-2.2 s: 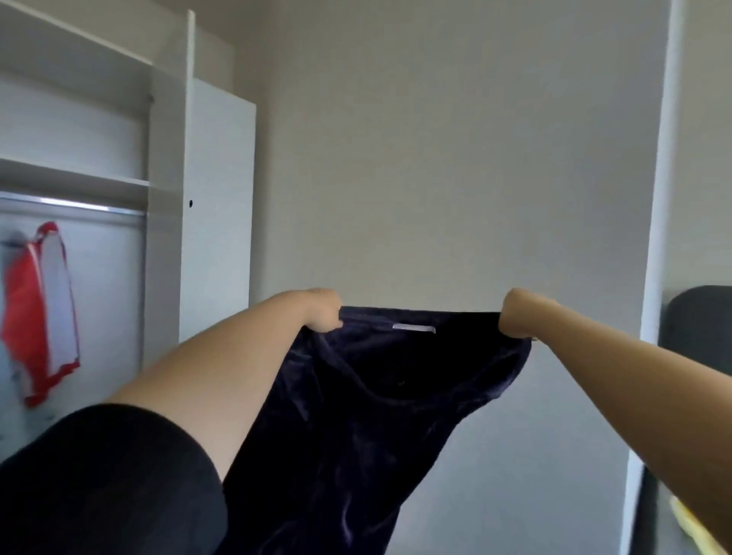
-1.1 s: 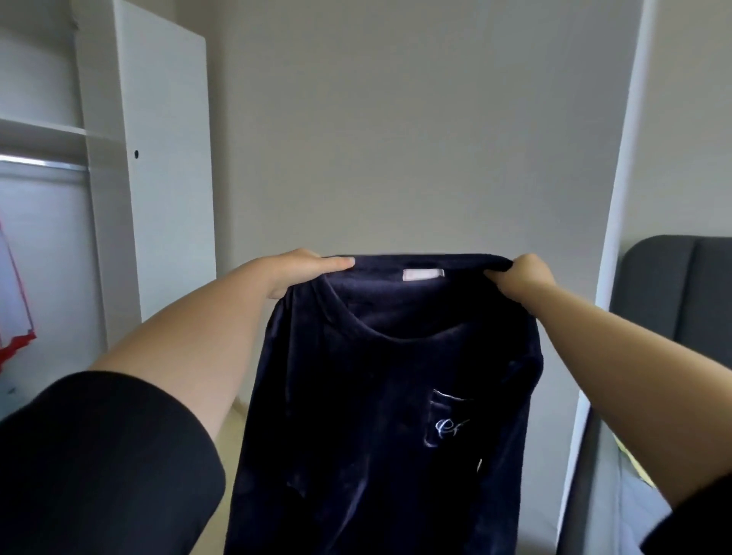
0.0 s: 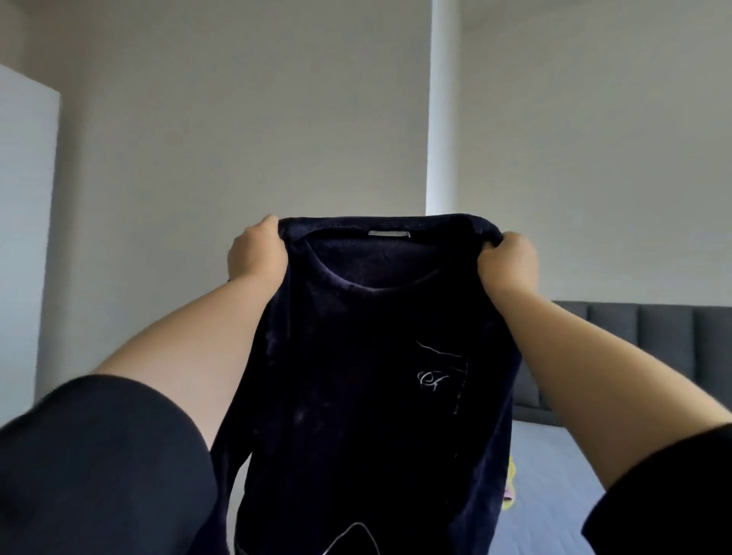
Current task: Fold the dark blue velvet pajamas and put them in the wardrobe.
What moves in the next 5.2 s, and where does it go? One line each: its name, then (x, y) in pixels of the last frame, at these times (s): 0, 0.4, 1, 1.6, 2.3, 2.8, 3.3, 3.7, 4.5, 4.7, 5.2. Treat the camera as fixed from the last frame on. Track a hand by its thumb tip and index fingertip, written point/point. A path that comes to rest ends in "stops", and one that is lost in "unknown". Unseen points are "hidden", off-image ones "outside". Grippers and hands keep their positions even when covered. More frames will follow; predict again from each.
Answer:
dark blue velvet pajama top: (372, 418) (543, 448) outside outside outside outside outside outside outside outside outside
left hand: (259, 240)/(269, 244) (382, 207)/(391, 205) (471, 483)/(467, 486) outside/(518, 521) outside outside outside outside outside outside outside
right hand: (494, 243)/(492, 253) (702, 189)/(697, 202) (676, 550)/(680, 550) outside/(609, 547) outside outside outside outside outside outside outside

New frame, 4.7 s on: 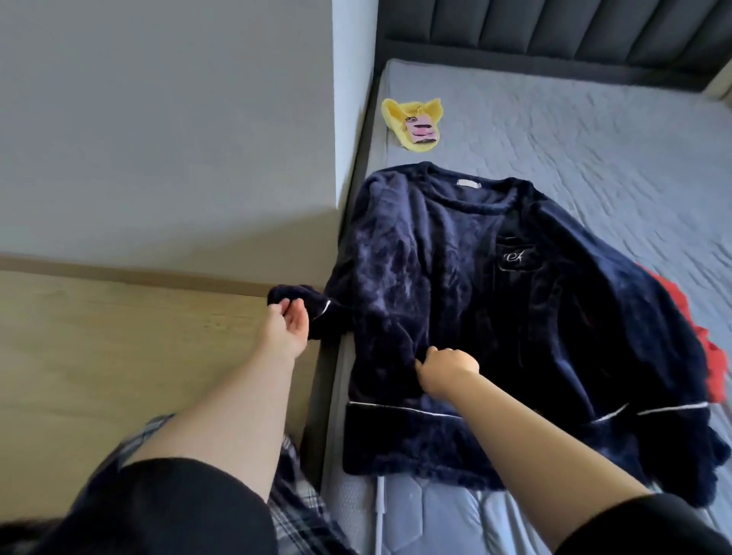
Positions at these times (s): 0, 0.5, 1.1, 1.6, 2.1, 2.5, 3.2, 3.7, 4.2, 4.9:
dark blue velvet pajama top: (475, 320) (471, 317) (467, 306) (462, 313) (463, 317) (464, 315) (486, 298) (472, 319) (483, 325) (474, 321)
left hand: (282, 300)/(292, 292) (327, 311)/(330, 326) (311, 305)/(313, 305) (391, 383)/(392, 388) (399, 375)/(401, 328) (465, 468)/(507, 416) (479, 362)/(476, 368) (509, 465)/(541, 435) (454, 330)/(474, 342) (421, 386)/(427, 390)
right hand: (417, 357)/(431, 355) (406, 358)/(431, 354) (401, 349)/(430, 343) (427, 371)/(427, 352) (452, 398)/(446, 380) (597, 475)/(585, 440) (612, 388)/(587, 375) (614, 382)/(653, 347) (530, 286)/(532, 303) (533, 342)/(503, 362)

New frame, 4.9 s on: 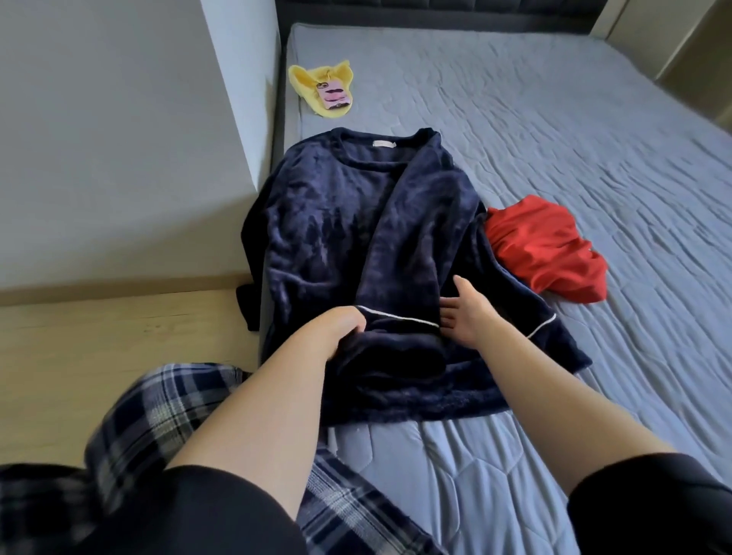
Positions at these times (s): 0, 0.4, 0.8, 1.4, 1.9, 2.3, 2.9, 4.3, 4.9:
dark blue velvet pajama top: (395, 269) (388, 271) (385, 267) (385, 270) (388, 269) (379, 268) (381, 257) (378, 271) (388, 270)
left hand: (354, 336)/(356, 338) (325, 306)/(320, 315) (312, 322)/(326, 323) (340, 328)/(339, 282) (287, 309)/(266, 289) (259, 295)/(265, 299) (253, 223)/(270, 235) (318, 253)/(335, 234) (323, 276)/(322, 272)
right hand: (450, 279)/(429, 302) (407, 281)/(392, 299) (401, 306)/(408, 319) (390, 316)/(408, 278) (330, 267)/(343, 243) (298, 253)/(317, 234) (305, 241)/(318, 237) (395, 181)/(378, 188) (452, 254)/(440, 256)

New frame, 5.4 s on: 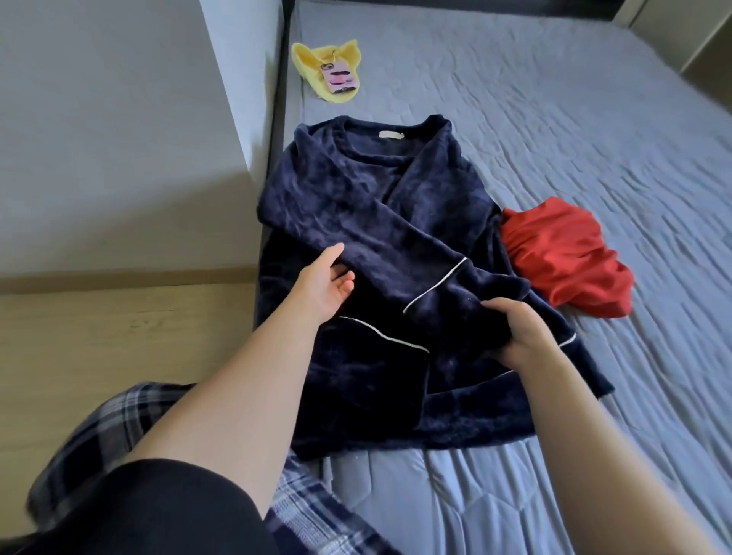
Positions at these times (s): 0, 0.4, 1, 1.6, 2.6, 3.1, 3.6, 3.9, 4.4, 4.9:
dark blue velvet pajama top: (395, 275) (396, 279) (400, 281) (404, 290) (395, 277) (396, 281) (400, 288) (387, 285) (388, 275) (393, 254)
left hand: (346, 246)/(347, 252) (389, 292)/(402, 286) (347, 275)/(357, 268) (281, 213)/(298, 211) (368, 309)/(362, 275) (372, 321)/(369, 282) (370, 263)/(364, 233) (354, 219)/(350, 196) (336, 164)/(313, 135) (320, 143)/(318, 129)
right hand: (474, 308)/(463, 306) (496, 312)/(496, 307) (443, 296)/(447, 281) (384, 257)/(406, 238) (408, 308)/(412, 277) (423, 331)/(433, 300) (411, 268)/(422, 239) (402, 213)/(417, 189) (432, 173)/(463, 163) (467, 171)/(467, 156)

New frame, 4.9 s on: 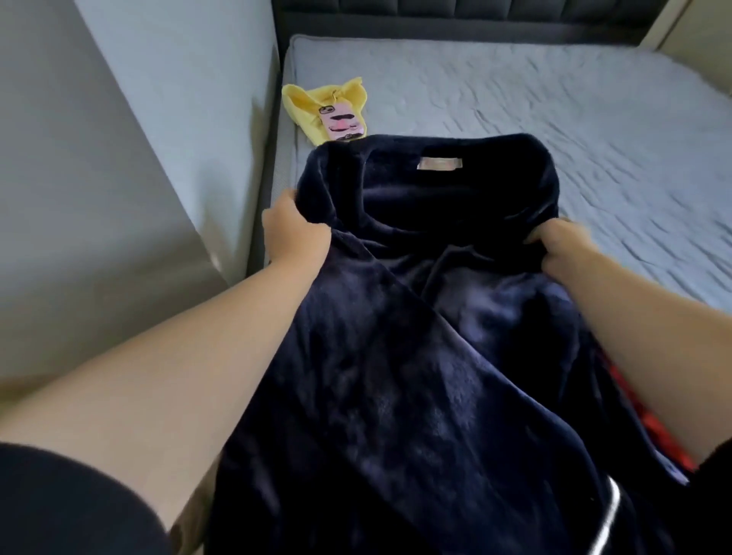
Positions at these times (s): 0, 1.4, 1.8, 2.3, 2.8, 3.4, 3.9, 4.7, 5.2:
dark blue velvet pajama top: (429, 378) (451, 428) (432, 437) (462, 376) (481, 511) (469, 516) (443, 481) (494, 497) (493, 491)
left hand: (316, 220)/(313, 201) (393, 339)/(374, 272) (353, 349)/(342, 297) (289, 224)/(308, 186) outside (470, 519)/(456, 433) (361, 430)/(331, 372) (276, 406)/(250, 363) (285, 395)/(259, 404)
right hand: (527, 247)/(525, 225) (460, 345)/(427, 273) (485, 342)/(454, 307) (557, 219)/(542, 191) outside (566, 494)/(537, 468) (600, 422)/(620, 388) (404, 428)/(417, 376) (406, 426)/(419, 375)

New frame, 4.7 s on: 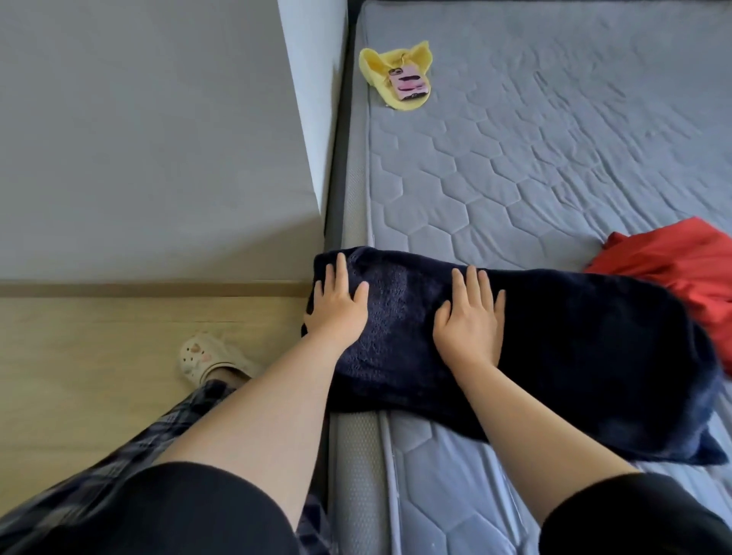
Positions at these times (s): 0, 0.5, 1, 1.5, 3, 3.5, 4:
dark blue velvet pajama top: (509, 349) (509, 349) (506, 345) (450, 341) (435, 317) (450, 325) (459, 326)
left hand: (361, 280)/(342, 254) (367, 273)/(342, 289) (361, 313)/(360, 318) (297, 275)/(301, 267) (367, 253)/(383, 218) (421, 265)/(419, 227) (442, 298)/(435, 248)
right hand: (448, 305)/(461, 272) (450, 305)/(462, 272) (455, 305)/(464, 272) (403, 304)/(423, 272) (479, 303)/(479, 291) (457, 316)/(490, 320) (509, 224)/(528, 266)

